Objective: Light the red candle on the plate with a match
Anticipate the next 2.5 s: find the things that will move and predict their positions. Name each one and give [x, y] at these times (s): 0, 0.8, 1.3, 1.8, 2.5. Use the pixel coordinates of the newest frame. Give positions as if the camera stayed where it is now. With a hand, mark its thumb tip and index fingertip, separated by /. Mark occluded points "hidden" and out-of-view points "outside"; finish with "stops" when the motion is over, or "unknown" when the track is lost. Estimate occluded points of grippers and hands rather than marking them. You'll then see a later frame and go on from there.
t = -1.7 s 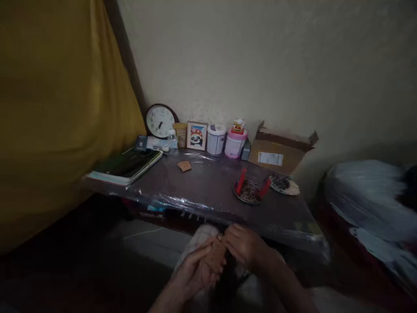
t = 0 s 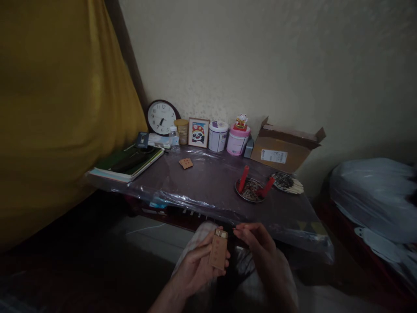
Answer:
right hand: [246, 230]/[245, 232] [225, 266]/[231, 234] stops

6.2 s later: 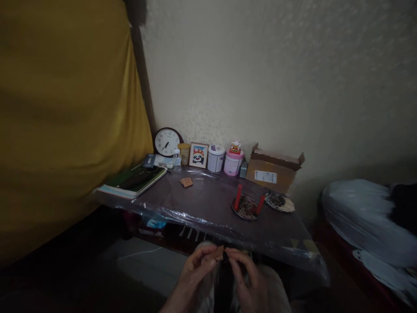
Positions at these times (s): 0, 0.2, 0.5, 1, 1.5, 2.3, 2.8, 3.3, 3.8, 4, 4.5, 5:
brown cardboard matchbox: [217, 254] [217, 251] [215, 248] [217, 235] [218, 226] [224, 220] stops
wooden matchstick: hidden hidden hidden hidden hidden [230, 219] [245, 217] [232, 220] stops
left hand: [213, 261]/[215, 250] [215, 259]/[216, 248] [213, 255]/[215, 244] [212, 240]/[215, 233] [214, 231]/[216, 224] [217, 222]/[219, 218] [220, 219]/[221, 217] [222, 222]/[222, 218] [221, 225]/[222, 220] [221, 225]/[222, 220] [223, 227]/[223, 220] [221, 223]/[221, 219]
right hand: [234, 261]/[225, 255] [236, 260]/[228, 256] [230, 257]/[226, 252] [231, 244]/[226, 239] [231, 236]/[226, 229] [238, 227]/[233, 222] [246, 219]/[242, 217] [238, 225]/[235, 222] [238, 227]/[235, 224] stops

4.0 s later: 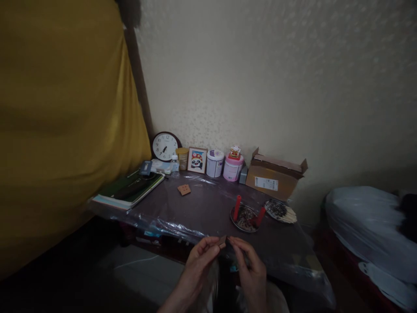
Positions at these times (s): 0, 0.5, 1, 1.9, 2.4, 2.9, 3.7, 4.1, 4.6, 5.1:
brown cardboard matchbox: [222, 243] [222, 244] [222, 242] [221, 240] [208, 241] [205, 243] stops
wooden matchstick: [229, 241] [229, 242] [229, 240] [243, 231] [249, 231] [254, 232] [253, 231] stops
left hand: [217, 248]/[217, 240] [218, 250]/[218, 240] [216, 245]/[217, 239] [215, 242]/[215, 239] [202, 244]/[205, 239] stops
right hand: [235, 249]/[231, 244] [235, 250]/[230, 246] [237, 250]/[232, 245] [251, 238]/[250, 235] unknown

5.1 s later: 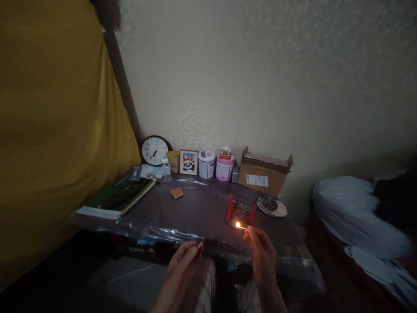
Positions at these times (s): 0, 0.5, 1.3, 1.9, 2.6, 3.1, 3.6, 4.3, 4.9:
wooden matchstick: [242, 228] [240, 228] [238, 229] [236, 223] [240, 207] [240, 193] [237, 189] [238, 190] [237, 193]
right hand: [250, 231]/[249, 231] [248, 234]/[247, 235] [245, 234]/[245, 236] [244, 227]/[242, 232] [246, 211]/[245, 211] [246, 197]/[245, 197] [243, 191]/[242, 193] [243, 192]/[242, 194] [242, 194]/[241, 196]

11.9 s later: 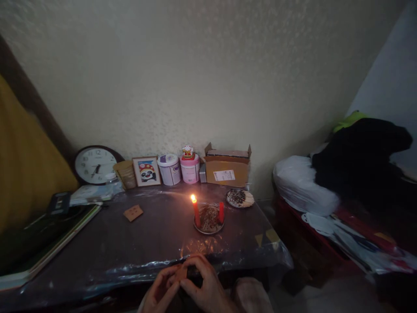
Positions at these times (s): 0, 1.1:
left hand: [179, 282]/[180, 270] [169, 270]/[179, 267]

